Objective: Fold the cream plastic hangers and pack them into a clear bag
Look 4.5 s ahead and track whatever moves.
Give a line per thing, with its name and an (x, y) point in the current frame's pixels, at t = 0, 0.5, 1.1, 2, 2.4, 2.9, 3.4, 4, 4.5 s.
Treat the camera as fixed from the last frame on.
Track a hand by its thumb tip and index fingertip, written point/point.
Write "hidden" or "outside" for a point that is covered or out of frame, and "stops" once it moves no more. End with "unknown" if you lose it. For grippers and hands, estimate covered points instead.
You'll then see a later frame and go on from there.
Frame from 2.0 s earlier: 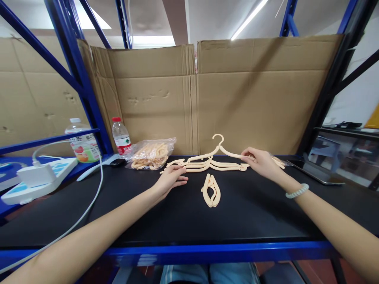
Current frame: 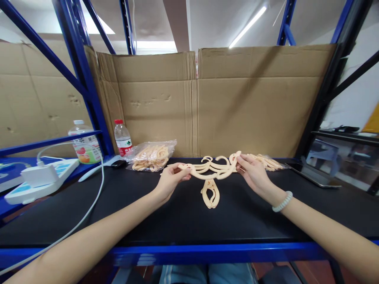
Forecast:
cream folding plastic hanger: (210, 194) (210, 194) (210, 194) (210, 194) (211, 193) (218, 190) stops
cream folding plastic hanger: (212, 174) (212, 183) (212, 186) (192, 191) (194, 191) (201, 190) stops
cream folding plastic hanger: (208, 167) (208, 167) (208, 167) (208, 167) (208, 167) (208, 167) (209, 166) (210, 163) (210, 157)
left hand: (193, 170)/(190, 169) (202, 176)/(199, 175) (203, 177)/(200, 175) (192, 173)/(190, 176) (187, 209)/(201, 190) (199, 209)/(208, 187) (182, 176)/(184, 171) (181, 174)/(179, 171) (186, 166)/(179, 161)
right hand: (236, 157)/(234, 157) (219, 178)/(211, 169) (215, 182)/(208, 180) (221, 172)/(214, 174) (213, 202)/(207, 187) (214, 193)/(212, 190) (239, 168)/(235, 168) (237, 164)/(236, 168) (237, 161)/(236, 164)

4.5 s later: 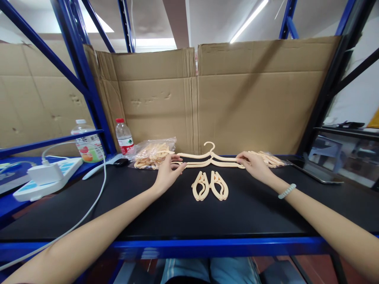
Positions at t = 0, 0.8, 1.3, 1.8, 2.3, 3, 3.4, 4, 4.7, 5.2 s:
cream folding plastic hanger: (211, 155) (207, 159) (206, 160) (208, 159) (208, 159) (212, 171) (210, 183) (207, 184) (184, 186) (186, 183)
left hand: (187, 163)/(180, 159) (191, 168)/(183, 160) (190, 167)/(187, 162) (189, 167)/(186, 161) (189, 166)/(187, 161) (190, 163)/(187, 157) (200, 172)/(197, 164) (202, 174)/(203, 172) (189, 174)/(183, 178) (201, 206)/(211, 184)
right hand: (238, 159)/(237, 162) (237, 159)/(236, 161) (236, 161)/(231, 162) (244, 158)/(235, 158) (239, 162)/(230, 162) (239, 154)/(238, 151) (218, 178)/(213, 176) (214, 187)/(211, 187) (235, 156)/(235, 157) (246, 148)/(246, 148)

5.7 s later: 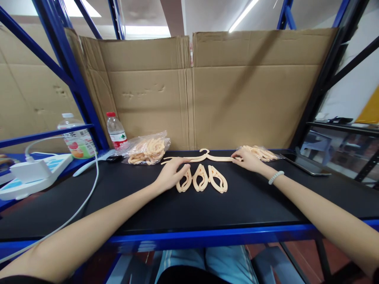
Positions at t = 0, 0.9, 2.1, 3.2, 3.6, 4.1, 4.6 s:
cream folding plastic hanger: (205, 156) (210, 145) (205, 158) (208, 173) (206, 179) (202, 182) (170, 175)
left hand: (189, 166)/(192, 162) (172, 159)/(171, 160) (186, 164)/(187, 162) (190, 163)/(186, 164) (197, 170)/(193, 170) (198, 168)/(196, 172) (174, 161)/(170, 167)
right hand: (234, 160)/(232, 160) (238, 152)/(238, 153) (237, 153)/(228, 154) (229, 151)/(231, 151) (214, 177)/(203, 171) (209, 185)/(203, 187) (225, 157)/(220, 154)

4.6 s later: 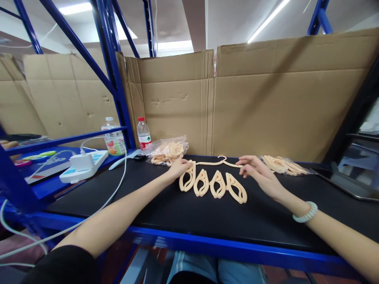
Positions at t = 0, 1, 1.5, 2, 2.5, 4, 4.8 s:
cream folding plastic hanger: (236, 189) (239, 175) (242, 178) stops
cream folding plastic hanger: (218, 185) (226, 173) stops
cream folding plastic hanger: (201, 184) (213, 173) stops
cream folding plastic hanger: (188, 177) (197, 173) stops
cream folding plastic hanger: (223, 162) (223, 162) (225, 162) (235, 138) (219, 154) (220, 157) (229, 177)
left hand: (193, 164)/(189, 170) (226, 186)/(226, 172) (199, 158)/(197, 156) (201, 154)/(195, 153) (198, 154)/(196, 151) (200, 155)/(198, 153) (226, 172)/(219, 171)
right hand: (246, 165)/(240, 161) (228, 191)/(220, 177) (248, 167)/(248, 170) (262, 153)/(262, 154) (249, 162)/(247, 164) (250, 163)/(243, 158) (234, 177)/(225, 176)

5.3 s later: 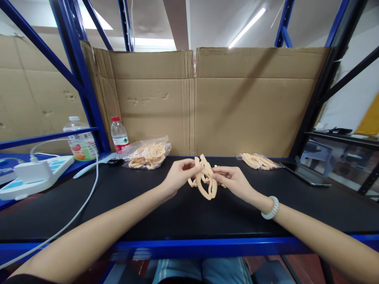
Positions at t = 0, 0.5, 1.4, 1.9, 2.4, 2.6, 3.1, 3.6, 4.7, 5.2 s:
cream folding plastic hanger: (222, 177) (222, 177) (219, 176) (223, 167) (224, 165) (226, 165) stops
cream folding plastic hanger: (207, 174) (207, 174) (207, 173) (213, 164) stops
cream folding plastic hanger: (194, 176) (194, 176) (194, 177) (202, 166) stops
cream folding plastic hanger: (178, 178) (178, 178) (180, 177) (191, 165) stops
cream folding plastic hanger: (205, 178) (163, 181) (165, 178) (179, 166) stops
clear plastic bag: (146, 147) (146, 147) (146, 147) (146, 147) (146, 147) (146, 147) (146, 147) (148, 148) (202, 195) (208, 192)
left hand: (205, 169)/(204, 170) (166, 166)/(164, 158) (188, 200)/(189, 181) (201, 183)/(200, 170) (199, 177)/(199, 165) (199, 177)/(199, 167) (181, 156)/(185, 152) (158, 151)/(160, 151) (209, 201)/(211, 178) (212, 204)/(221, 185)
right hand: (212, 177)/(205, 174) (224, 161)/(218, 165) (207, 191)/(201, 175) (210, 182)/(207, 169) (214, 173)/(213, 167) (216, 172)/(216, 169) (216, 171)/(214, 167) (227, 158)/(226, 159) (209, 185)/(201, 172) (232, 160)/(225, 157)

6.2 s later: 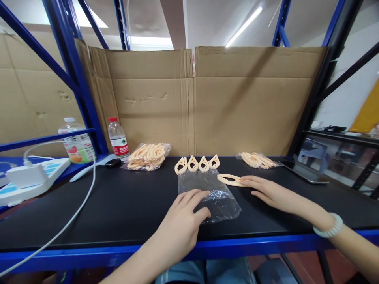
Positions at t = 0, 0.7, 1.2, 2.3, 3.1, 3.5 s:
cream folding plastic hanger: (232, 181) (244, 192) (244, 196) (260, 218) (221, 192) (223, 185)
clear plastic bag: (208, 195) (209, 195) (211, 197) (216, 199) stops
left hand: (194, 216)/(209, 217) (203, 218)/(211, 203) (207, 221)/(215, 208) (213, 228)/(220, 208) (210, 229)/(218, 201) (210, 228)/(218, 200)
right hand: (252, 191)/(238, 183) (262, 207)/(250, 201) (266, 218)/(252, 207) outside/(294, 265) (223, 211)/(217, 205) (231, 209)/(222, 197)

